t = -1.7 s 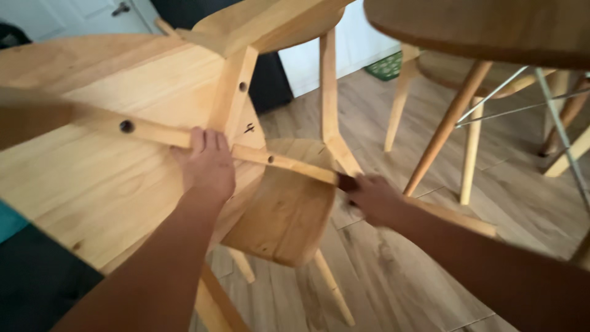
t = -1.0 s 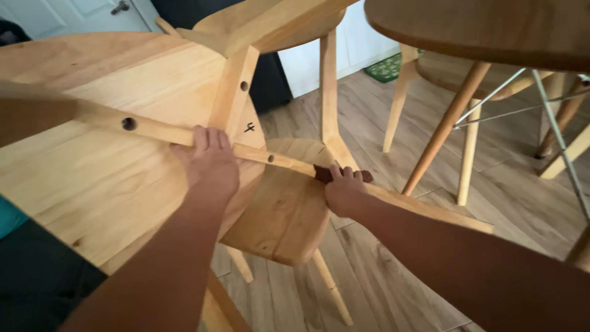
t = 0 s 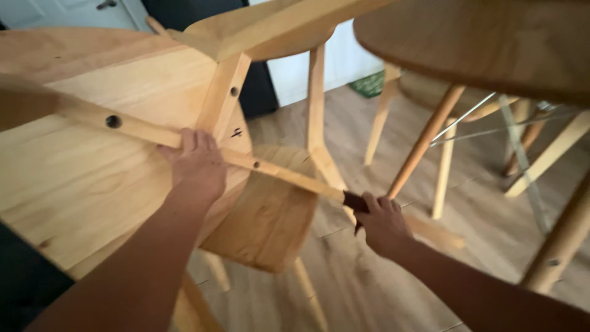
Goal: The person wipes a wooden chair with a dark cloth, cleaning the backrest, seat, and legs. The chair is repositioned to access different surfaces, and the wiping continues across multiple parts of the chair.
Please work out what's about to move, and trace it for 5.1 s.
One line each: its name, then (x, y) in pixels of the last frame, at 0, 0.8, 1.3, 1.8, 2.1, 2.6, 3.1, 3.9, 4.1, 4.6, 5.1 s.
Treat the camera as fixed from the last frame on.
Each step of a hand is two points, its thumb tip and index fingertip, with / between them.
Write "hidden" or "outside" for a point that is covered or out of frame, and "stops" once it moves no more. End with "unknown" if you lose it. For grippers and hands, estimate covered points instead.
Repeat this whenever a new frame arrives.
dark brown cloth: (356, 203) outside (286, 8) (271, 22) (208, 49) (188, 101) (188, 135) (133, 161) (167, 180) (153, 233) (117, 251)
light wooden chair: (159, 143) (176, 140) (157, 150) (155, 154) (139, 158) (138, 159) (143, 151) (140, 145) (145, 148) (127, 153) (95, 183)
left hand: (214, 162)/(203, 136) (223, 161)/(213, 135) (213, 165)/(203, 141) (211, 167)/(200, 145) (203, 170)/(192, 146) (200, 173)/(195, 148) (194, 199)/(170, 180) (166, 169)/(160, 158) (182, 208)/(173, 195) (160, 254)/(146, 244) (107, 265)/(111, 247)
right hand: (366, 228)/(353, 217) (367, 11)/(372, 2) (299, 43)/(290, 21) (279, 61)/(277, 34) (218, 92)/(214, 62) (209, 122)/(196, 118) (204, 166)/(182, 138) (175, 207)/(156, 176) (207, 222)/(191, 203) (114, 202)/(144, 132) (131, 229)/(154, 188)

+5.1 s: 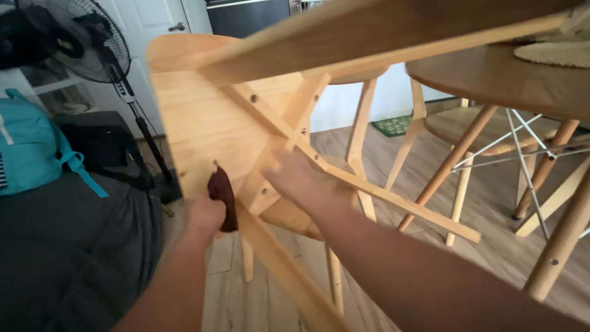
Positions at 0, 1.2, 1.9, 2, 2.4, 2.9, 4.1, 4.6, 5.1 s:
dark brown cloth: (222, 196) (270, 188) (173, 148) (180, 187) (151, 87) (195, 96) (216, 186) (229, 84) (255, 95)
light wooden chair: (242, 134) (254, 140) (245, 144) (241, 141) (243, 147) (253, 140) (272, 133) (284, 141) (286, 143)
left hand: (216, 203)/(216, 193) (262, 209)/(261, 182) (172, 150)/(179, 134) (178, 186)/(191, 179) (168, 119)/(168, 118) (219, 122)/(195, 94) (230, 192)/(221, 173) (205, 53)/(235, 69) (250, 96)/(270, 108)
right hand: (258, 167)/(271, 145) (267, 260)/(281, 228) (239, 239)/(265, 220) (237, 239)/(265, 220) (247, 199)/(266, 174) (251, 175)/(263, 145) (276, 210)/(279, 184) (269, 199)/(304, 178) (268, 199)/(303, 177)

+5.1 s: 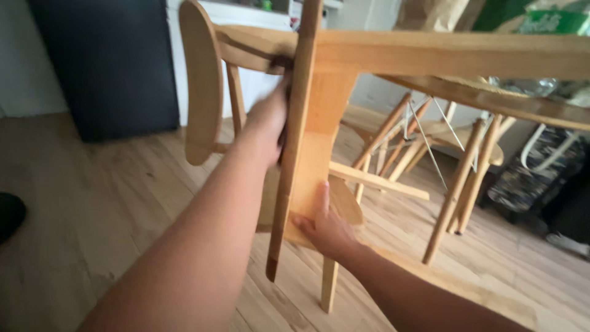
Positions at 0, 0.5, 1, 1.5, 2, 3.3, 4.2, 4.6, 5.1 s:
dark brown cloth: (286, 78) (257, 239) (258, 237) (251, 244) (272, 276) (429, 279) (441, 273) (435, 273) (462, 263)
light wooden chair: (300, 143) (292, 143) (298, 140) (298, 140) (380, 166) outside outside outside outside
left hand: (285, 80)/(304, 97) (273, 206)/(278, 214) (259, 209)/(268, 222) (255, 217)/(276, 223) (267, 242)/(299, 251) (446, 253)/(420, 252) (456, 253)/(431, 258) (452, 255)/(421, 258) (477, 259)/(449, 239)
right hand: (293, 219)/(327, 182) (297, 194)/(305, 179) outside (296, 7)/(299, 15) (413, 6)/(406, 14) outside outside outside outside

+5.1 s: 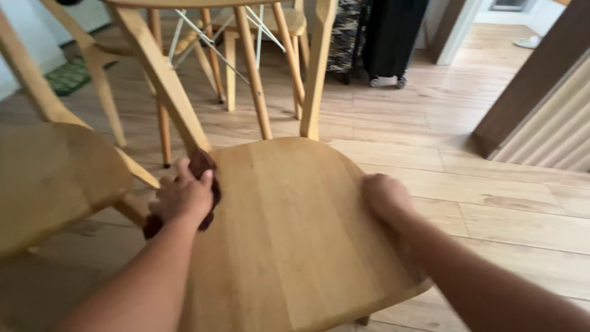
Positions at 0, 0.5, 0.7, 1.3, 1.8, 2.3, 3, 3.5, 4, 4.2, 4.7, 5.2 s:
dark brown cloth: (198, 184) (262, 170) (258, 222) (141, 265) (133, 248) (132, 202) (148, 244) (164, 253) (120, 263) (88, 253) outside outside
light wooden chair: (295, 231) (273, 227) (271, 225) (272, 238) stops
light wooden chair: (46, 180) (46, 180) (46, 180) (46, 180) (46, 180) (46, 180) (46, 180) (46, 180) (46, 180) (46, 180) (46, 180) (53, 193)
left hand: (205, 174)/(181, 165) (301, 155)/(284, 141) (286, 225)/(270, 192) (176, 265)/(165, 239) (154, 241)/(143, 211) (149, 193)/(138, 171) (195, 257)/(200, 221) (193, 268)/(197, 236) (148, 269)/(161, 241) (62, 257)/(73, 239) outside outside
right hand: (365, 178)/(367, 189) (350, 181)/(345, 162) (342, 179)/(342, 159) (241, 233)/(239, 206) (168, 281)/(188, 238) (208, 219)/(215, 199) (230, 216)/(231, 195) (228, 218)/(229, 201) (221, 218)/(220, 199) (179, 235)/(177, 215) (30, 202)/(38, 187) (47, 178)/(66, 164)

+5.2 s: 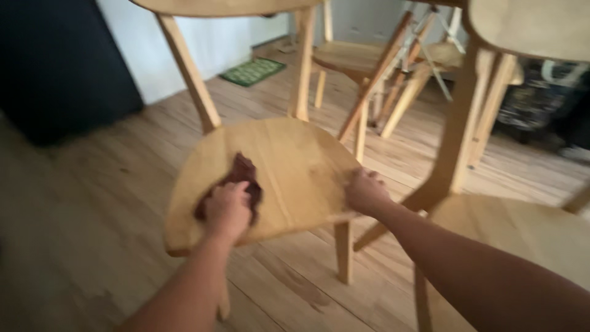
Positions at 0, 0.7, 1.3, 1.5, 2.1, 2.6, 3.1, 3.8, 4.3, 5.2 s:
dark brown cloth: (238, 186) (268, 201) (256, 213) (240, 237) outside outside hidden hidden hidden hidden
light wooden chair: (267, 177) (247, 198) (181, 257) (154, 274) (155, 300) (69, 319) outside hidden hidden outside
left hand: (246, 200)/(247, 187) (270, 214)/(273, 192) (252, 238)/(257, 213) (215, 264)/(226, 237) outside outside unknown
right hand: (351, 182)/(360, 171) (337, 203)/(351, 200) (303, 293)/(307, 303) (297, 299)/(296, 305) (284, 182)/(283, 184) (286, 243)/(308, 222) outside outside outside outside

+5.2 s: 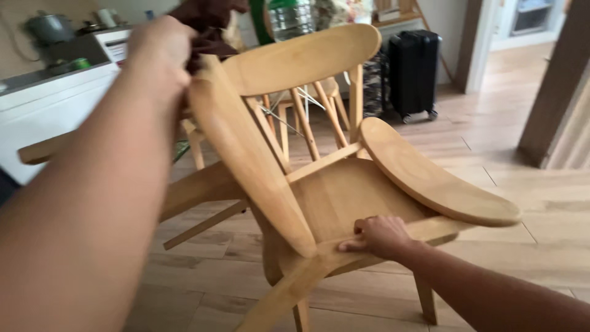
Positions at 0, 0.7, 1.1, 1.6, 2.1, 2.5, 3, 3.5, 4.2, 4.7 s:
dark brown cloth: (208, 28) (172, 128) (61, 202) outside (210, 147) (49, 207) outside (45, 227) outside (192, 154)
light wooden chair: (254, 161) (250, 163) (245, 173) (242, 163) (245, 168) (249, 168) (240, 163) stops
left hand: (201, 14)/(218, 17) (180, 105)/(167, 108) (73, 207)/(26, 185) outside (209, 173)/(180, 150) (53, 197)/(20, 211) outside (40, 220)/(16, 193) outside (200, 183)/(200, 138)
right hand: (336, 250)/(354, 233) (234, 175)/(247, 108) (240, 185)/(242, 111) (252, 187)/(243, 116) (247, 181)/(237, 128) (250, 183)/(238, 121) (251, 185)/(238, 121) (245, 185)/(231, 124) (241, 179)/(233, 125) (239, 183)/(227, 121)

